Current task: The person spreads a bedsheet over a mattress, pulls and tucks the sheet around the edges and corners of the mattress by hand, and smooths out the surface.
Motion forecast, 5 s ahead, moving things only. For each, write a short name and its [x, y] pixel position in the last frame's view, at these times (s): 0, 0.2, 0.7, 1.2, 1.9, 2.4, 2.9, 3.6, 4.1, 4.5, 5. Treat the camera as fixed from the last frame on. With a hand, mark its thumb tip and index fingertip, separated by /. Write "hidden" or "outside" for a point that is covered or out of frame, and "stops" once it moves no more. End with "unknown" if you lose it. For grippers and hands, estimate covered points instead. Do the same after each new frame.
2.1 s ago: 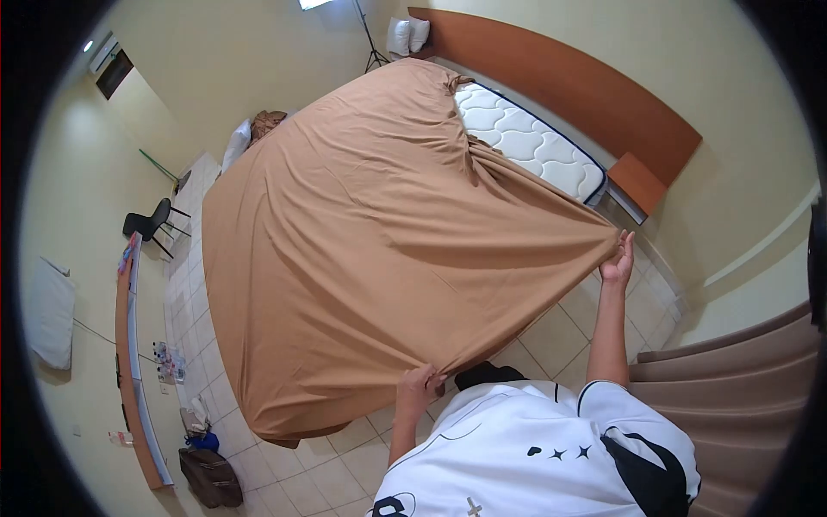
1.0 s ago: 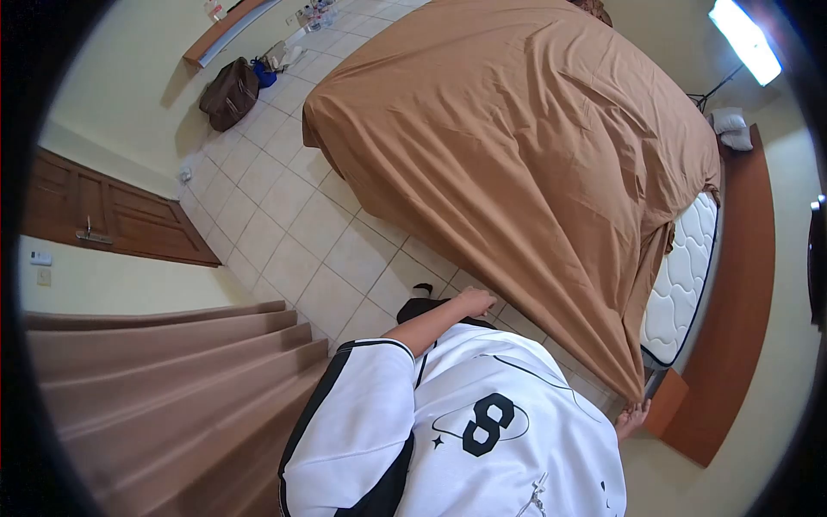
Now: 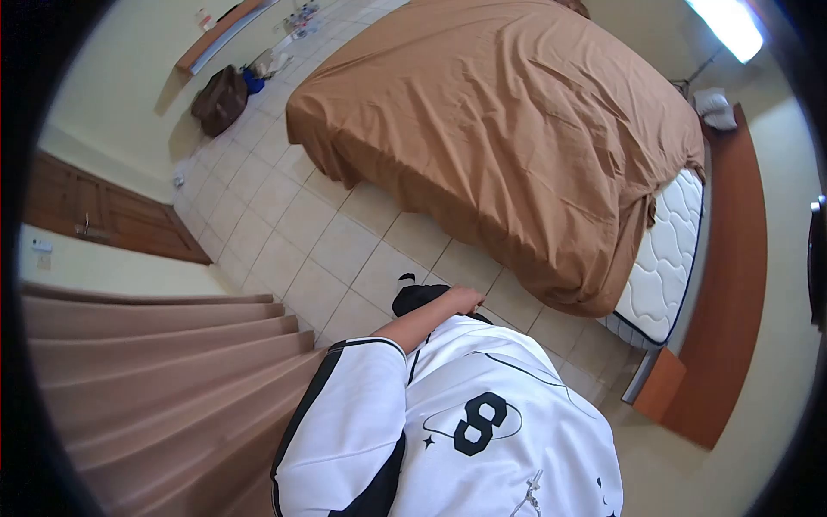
brown bedsheet: [510, 136] [510, 136] [510, 136] [510, 136] [510, 136] [510, 136] [510, 136] [510, 136] [708, 205] [716, 233] [690, 238]
left hand: [472, 313]/[477, 304] [505, 315]/[508, 307] [604, 287]/[605, 279] [647, 251]/[646, 242] [651, 283]/[652, 277] [645, 320]/[647, 310] [640, 316]/[637, 314] [674, 229]/[676, 220] [710, 320]/[710, 321] [717, 372]/[715, 372] [662, 333]/[664, 329]
right hand: [584, 399]/[588, 395] [573, 421]/[577, 417] [595, 421]/[599, 418] [617, 398]/[619, 398] [676, 346]/[675, 345] [685, 315]/[687, 317] [688, 304]/[683, 310] [685, 305]/[684, 310] [698, 306]/[690, 300] [720, 321]/[712, 314] [720, 369]/[715, 366]

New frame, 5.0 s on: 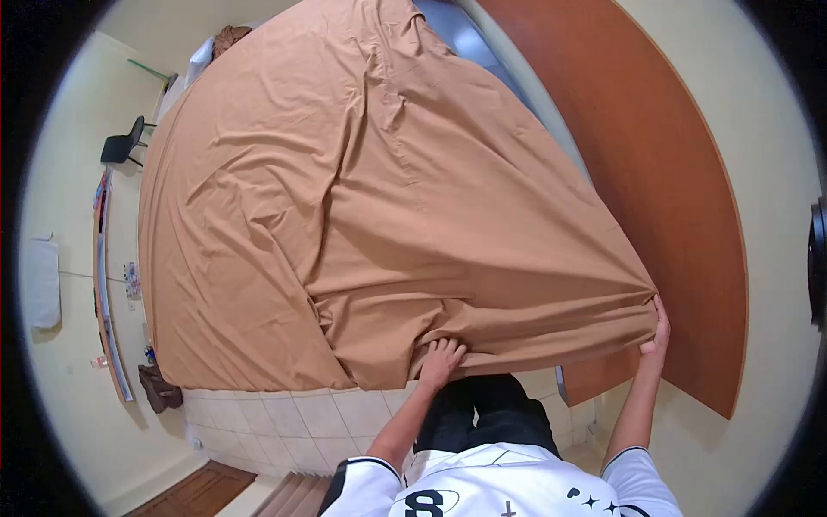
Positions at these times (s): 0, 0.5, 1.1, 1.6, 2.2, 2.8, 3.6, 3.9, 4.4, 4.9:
brown bedsheet: [355, 207] [355, 234] [346, 214] [346, 213] [340, 217] [354, 249] [356, 308] [405, 283] [390, 276] [369, 316]
left hand: [454, 360]/[461, 346] [519, 434]/[530, 421] [527, 448]/[538, 437] [516, 440]/[521, 428] [495, 427]/[497, 417] [464, 391]/[465, 386] [366, 399]/[369, 401] [366, 401]/[367, 400] [435, 418]/[435, 416] [352, 396]/[338, 396]
right hand: [656, 297]/[646, 289] [676, 284]/[670, 279] [526, 209]/[539, 205] [538, 189]/[541, 195] [518, 212]/[521, 216] [519, 283]/[519, 281] [507, 328]/[510, 322] [503, 341]/[504, 334] [500, 309]/[505, 308] [547, 245]/[554, 250]

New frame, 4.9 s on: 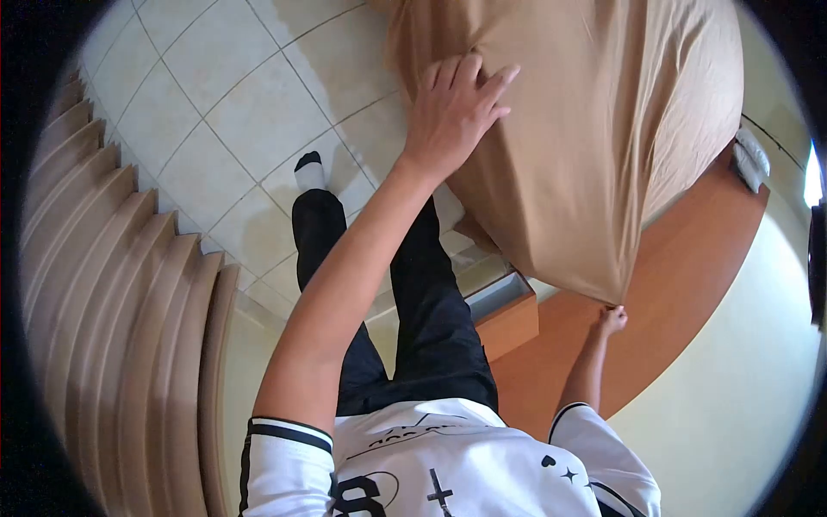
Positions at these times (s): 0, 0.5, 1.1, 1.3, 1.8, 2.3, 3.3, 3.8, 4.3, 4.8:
brown bedsheet: [588, 116] [580, 112] [577, 68] [579, 70] [573, 92] [580, 111] [617, 61] [614, 53] [595, 69] [602, 115]
left hand: [503, 104]/[504, 65] [492, 86]/[460, 57] [511, 247]/[495, 241] [510, 219]/[491, 219] [518, 210]/[499, 211] [426, 183]/[429, 187] [504, 140]/[480, 156] [488, 116]/[468, 132] [451, 14]/[416, 21] [415, 6]/[394, 3]
right hand: [620, 302]/[615, 305] [613, 263]/[605, 266] [625, 264]/[623, 266] [641, 218]/[642, 221] [641, 202]/[641, 206] [619, 182]/[632, 174] [558, 275]/[551, 282] [535, 276]/[528, 283] [601, 244]/[616, 249] [587, 253]/[589, 254]

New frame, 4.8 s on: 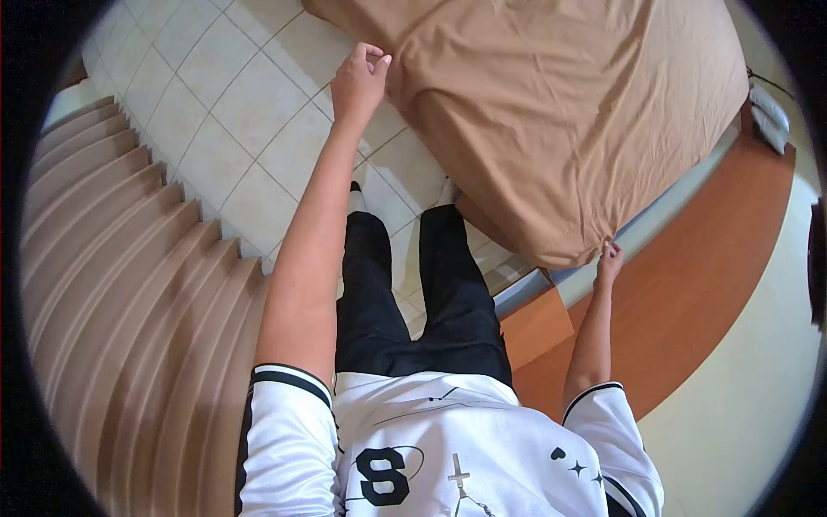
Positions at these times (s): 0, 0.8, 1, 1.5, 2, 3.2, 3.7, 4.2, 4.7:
brown bedsheet: [569, 103] outside stops
left hand: [386, 57]/[374, 57] [282, 277]/[279, 274] [294, 281]/[291, 278] [278, 274]/[275, 269] [157, 174]/[155, 165] unknown
right hand: [602, 243]/[607, 245] [514, 169]/[539, 153] [522, 169]/[546, 155] [522, 170]/[548, 152] [542, 152]/[554, 152] unknown

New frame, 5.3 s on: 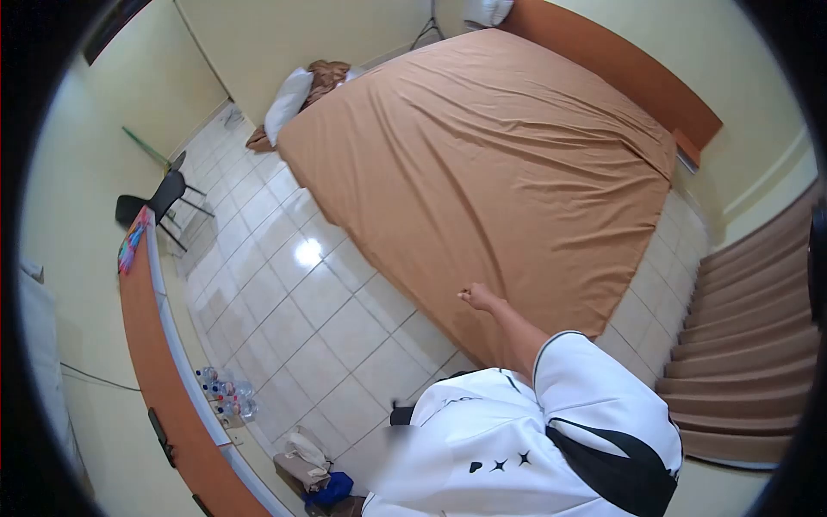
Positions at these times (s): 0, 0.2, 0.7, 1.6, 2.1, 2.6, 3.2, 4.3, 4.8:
left hand: [363, 472]/[365, 473] [328, 455]/[331, 457] [195, 341]/[196, 340] [199, 262]/[200, 264] [178, 163]/[180, 164] [221, 137]/[223, 138] [255, 82]/[255, 83] [365, 10]/[367, 11] outside
right hand: [459, 297]/[463, 295] [379, 288]/[384, 287] [335, 261]/[343, 261] [276, 133]/[279, 137] [266, 126]/[269, 130] [287, 99]/[289, 103] [304, 71]/[305, 74] [393, 29]/[393, 32] [412, 21]/[412, 24]

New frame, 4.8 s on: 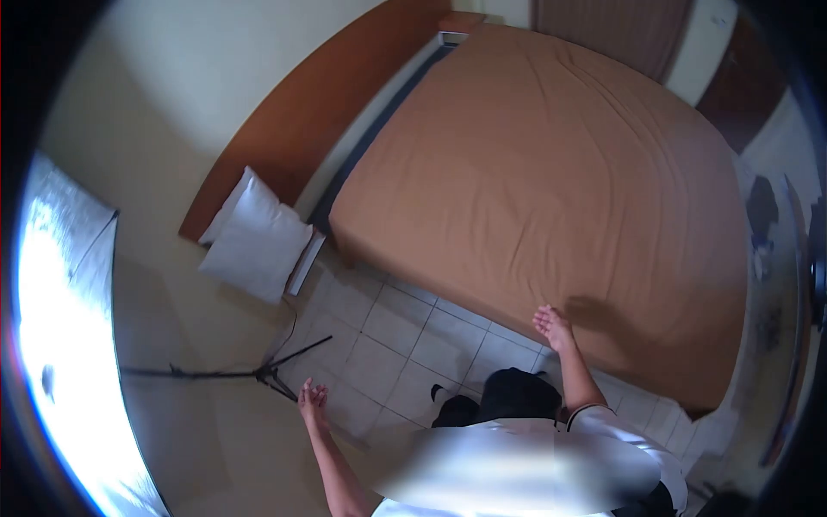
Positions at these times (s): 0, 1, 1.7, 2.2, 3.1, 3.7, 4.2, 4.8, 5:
brown bedsheet: [549, 181] [549, 181] [445, 236] [439, 250] [422, 244] [440, 245] [458, 256] [503, 276] [525, 287]
left hand: [305, 385]/[309, 379] [339, 267]/[343, 273] [339, 253]/[349, 248] [329, 271]/[332, 265] [332, 266]/[339, 261] [347, 261]/[347, 259] [389, 288]/[392, 279] [480, 339]/[491, 342] [492, 337]/[504, 340]
right hand: [549, 305]/[540, 308] [430, 293]/[426, 292] [439, 296]/[442, 289] [426, 308]/[430, 302] [440, 316]/[446, 310] [463, 307]/[467, 308] [513, 334]/[517, 331] [550, 365]/[554, 357] [579, 373]/[580, 364]

